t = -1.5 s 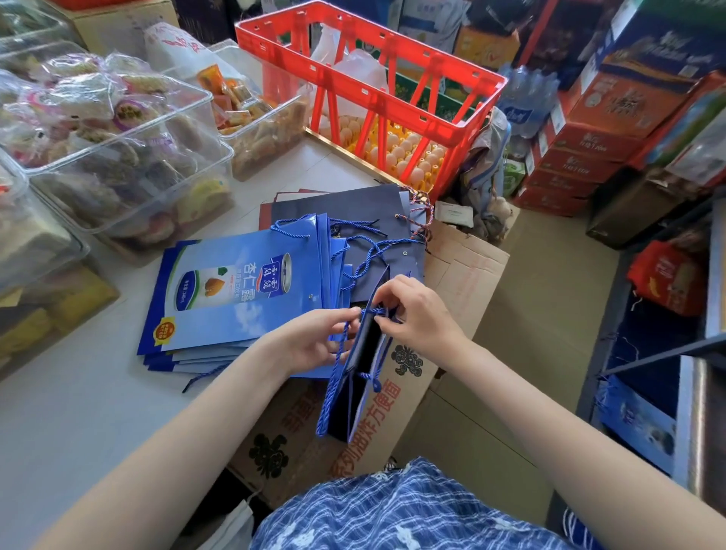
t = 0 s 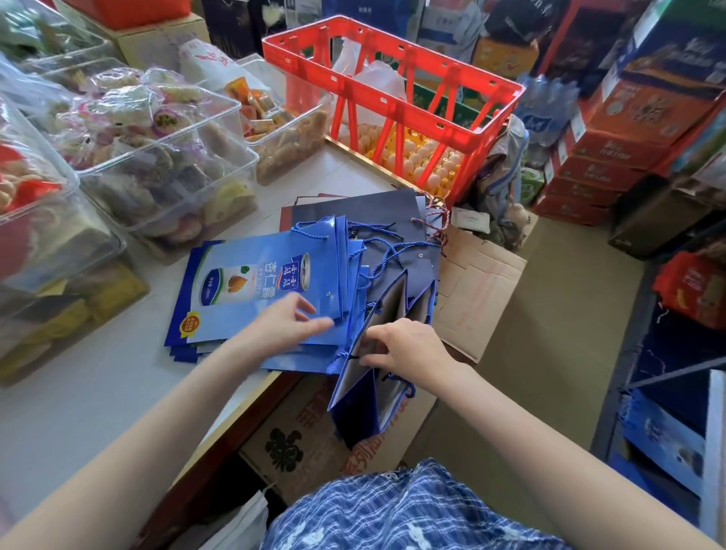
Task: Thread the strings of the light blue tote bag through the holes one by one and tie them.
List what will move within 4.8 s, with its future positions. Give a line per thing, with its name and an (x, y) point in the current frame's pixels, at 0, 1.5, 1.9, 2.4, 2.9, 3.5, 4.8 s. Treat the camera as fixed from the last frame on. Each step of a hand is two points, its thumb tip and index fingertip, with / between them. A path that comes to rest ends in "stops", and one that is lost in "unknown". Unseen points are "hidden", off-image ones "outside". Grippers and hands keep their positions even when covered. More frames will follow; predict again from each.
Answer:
light blue paper tote bag with rope handles: (378, 365) (362, 351) (355, 356) (353, 359) (355, 356) (355, 356) (362, 347)
left hand: (334, 321)/(321, 314) (354, 305)/(350, 307) (343, 312)/(343, 310) (341, 313)/(342, 312) (349, 309)/(340, 312) (339, 319)/(343, 319) (361, 316)/(363, 320)
right hand: (351, 353)/(356, 336) (357, 314)/(363, 312) (347, 311)/(347, 309) (354, 318)/(346, 316) (348, 314)/(342, 313) (351, 316)/(340, 315) (361, 312)/(358, 301)

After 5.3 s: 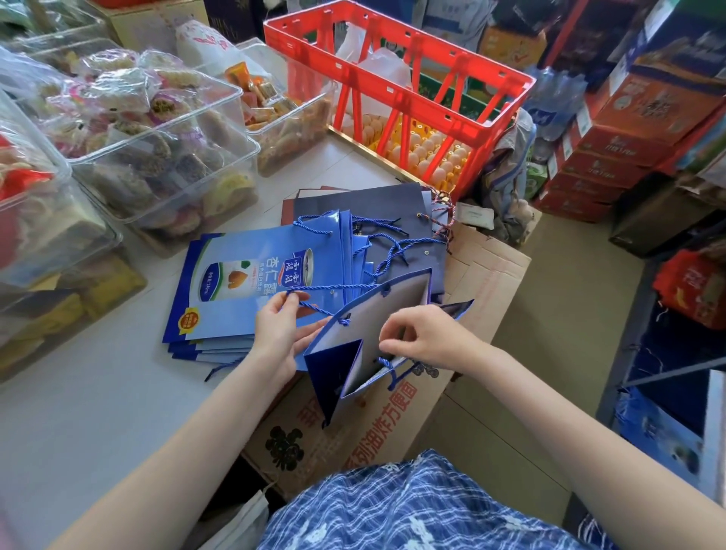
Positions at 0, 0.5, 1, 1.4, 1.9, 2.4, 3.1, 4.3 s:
light blue paper tote bag with rope handles: (372, 342) (370, 347) (362, 360) (359, 360) (358, 360) (356, 362) (355, 361) (407, 394)
left hand: (293, 291)/(308, 293) (298, 273)/(307, 273) (350, 314)/(364, 345) (354, 318)/(352, 318) (348, 322)/(348, 319) (341, 314)/(343, 314) (347, 313)/(342, 318) (371, 311)/(374, 322)
right hand: (378, 343)/(379, 343) (375, 372)/(382, 374) (364, 304)/(360, 310) (365, 317)/(357, 315) (351, 317)/(345, 312) (352, 313)/(342, 309) (345, 325)/(337, 316) (416, 324)/(405, 314)

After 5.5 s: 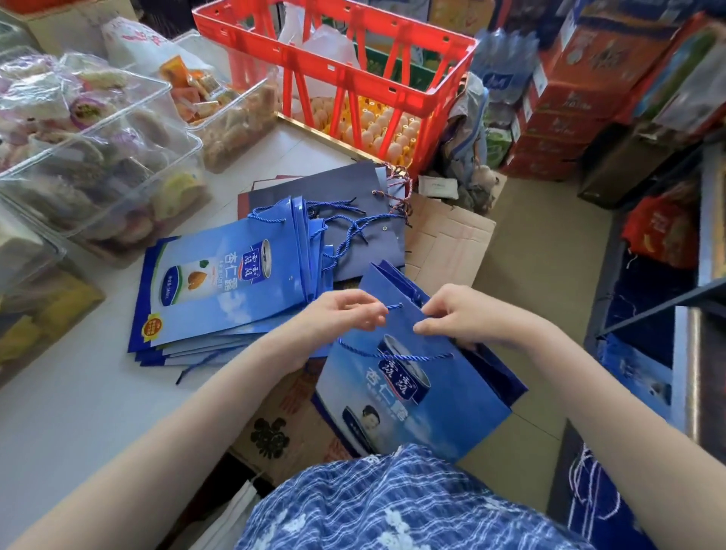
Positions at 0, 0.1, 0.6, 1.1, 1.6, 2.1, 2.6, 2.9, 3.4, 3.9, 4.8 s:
light blue paper tote bag with rope handles: (408, 380) (423, 370) (387, 336) (375, 327) (344, 326) (340, 326) (340, 325) (337, 326) (339, 324) (341, 322) (340, 336)
left hand: (384, 306)/(388, 316) (414, 325)/(417, 331) (379, 331)/(379, 314) (358, 315)/(355, 304) (338, 279)/(346, 306) (332, 294)/(332, 294) (327, 291)/(324, 291) (332, 296)/(336, 300) (337, 288)/(340, 296) (332, 291)/(336, 314) (293, 307)/(301, 311)
right hand: (417, 325)/(440, 339) (426, 316)/(449, 329) (392, 311)/(376, 313) (359, 319)/(360, 319) (350, 292)/(342, 292) (344, 285)/(339, 284) (344, 287)/(333, 287) (342, 291)/(334, 291) (331, 299)/(330, 288) (338, 294)/(339, 282) (362, 302)/(348, 289)

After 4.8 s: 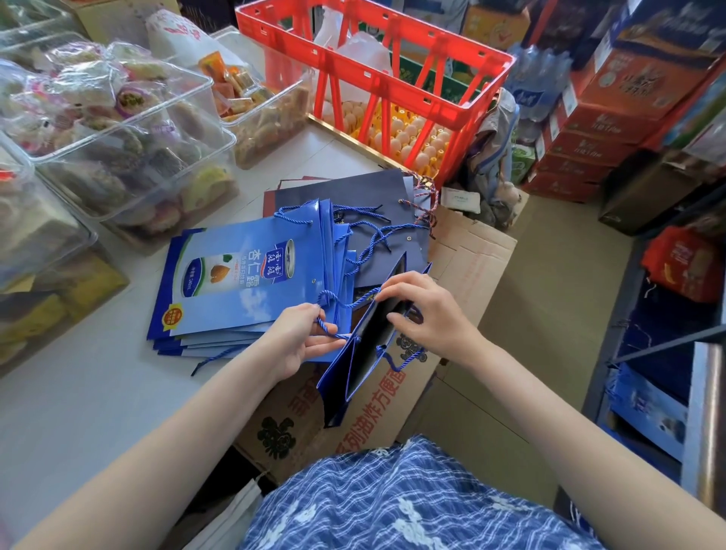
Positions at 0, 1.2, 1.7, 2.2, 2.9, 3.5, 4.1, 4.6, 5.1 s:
light blue paper tote bag with rope handles: (363, 346) (370, 361) (352, 445) (368, 420) (241, 360) (63, 354) (132, 393) (69, 436) (69, 433)
left hand: (317, 313)/(326, 317) (382, 307)/(377, 323) (366, 387)/(383, 401) (414, 349)/(418, 327) (113, 333)/(134, 286) (18, 435)/(25, 399) (193, 484)/(123, 468) (129, 541)/(56, 526) (167, 457)/(152, 427)
right hand: (388, 314)/(375, 299) (394, 301)/(400, 320) (360, 467)/(390, 444) (391, 369)/(411, 387) (307, 285)/(270, 170) (173, 313)/(151, 303) (234, 423)/(231, 353) (187, 445)/(174, 383) (251, 359)/(247, 322)

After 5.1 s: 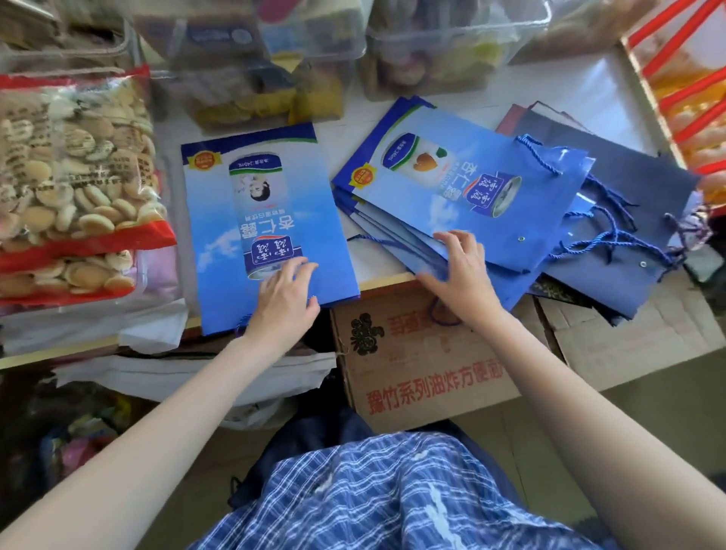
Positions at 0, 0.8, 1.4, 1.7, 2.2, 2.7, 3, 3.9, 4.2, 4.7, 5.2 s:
light blue paper tote bag with rope handles: (268, 225) (306, 226) stops
light blue paper tote bag with rope handles: (465, 185) (473, 180) (497, 224) (547, 200) (586, 183) (576, 283) (536, 311) (546, 304) (543, 305) stops
left hand: (309, 296)/(310, 262) (447, 273)/(455, 247) (427, 292)/(431, 246) (436, 234)/(475, 192) (624, 29)/(685, 49) (575, 181)/(586, 146) (557, 236)/(553, 234) (557, 238)/(559, 239) (559, 239)/(561, 240) (555, 235)/(560, 234) (567, 243)/(567, 242)
right hand: (419, 269)/(435, 232) (551, 205)/(569, 167) (533, 274)/(538, 305) (696, 207)/(682, 204) (657, 79)/(672, 13) (659, 201)/(665, 215) outside (590, 239)/(586, 242) (587, 246)/(580, 247) (585, 242)/(578, 246) (581, 247)/(594, 257)

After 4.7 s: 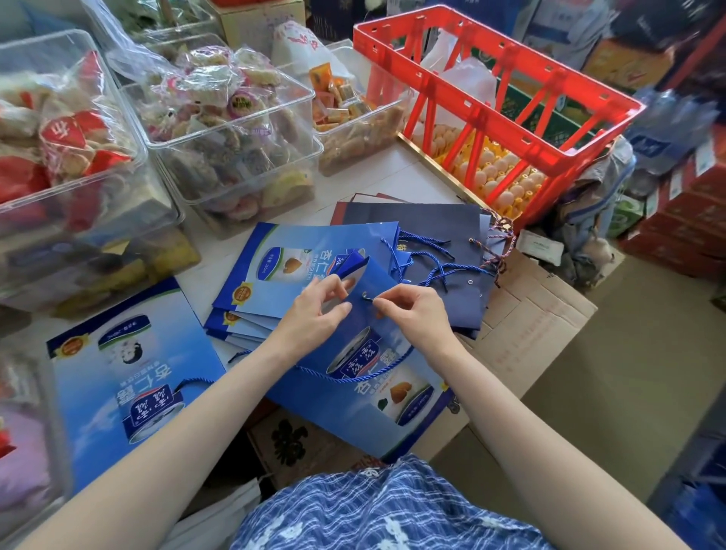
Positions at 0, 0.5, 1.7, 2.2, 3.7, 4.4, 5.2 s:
light blue paper tote bag with rope handles: (361, 361) (357, 361) (359, 376) (344, 395) (371, 378) (376, 415) (278, 498)
left hand: (349, 301)/(343, 302) (356, 305)/(350, 306) (362, 310)/(370, 312) (350, 321)/(364, 313) (359, 308)/(364, 275) (354, 361)/(350, 360) (289, 427)/(310, 435)
right hand: (374, 297)/(373, 301) (373, 302)/(381, 307) (382, 302)/(376, 297) (378, 313)/(375, 310) (396, 341)/(404, 338) (395, 329)/(366, 316) (342, 388)/(319, 346)

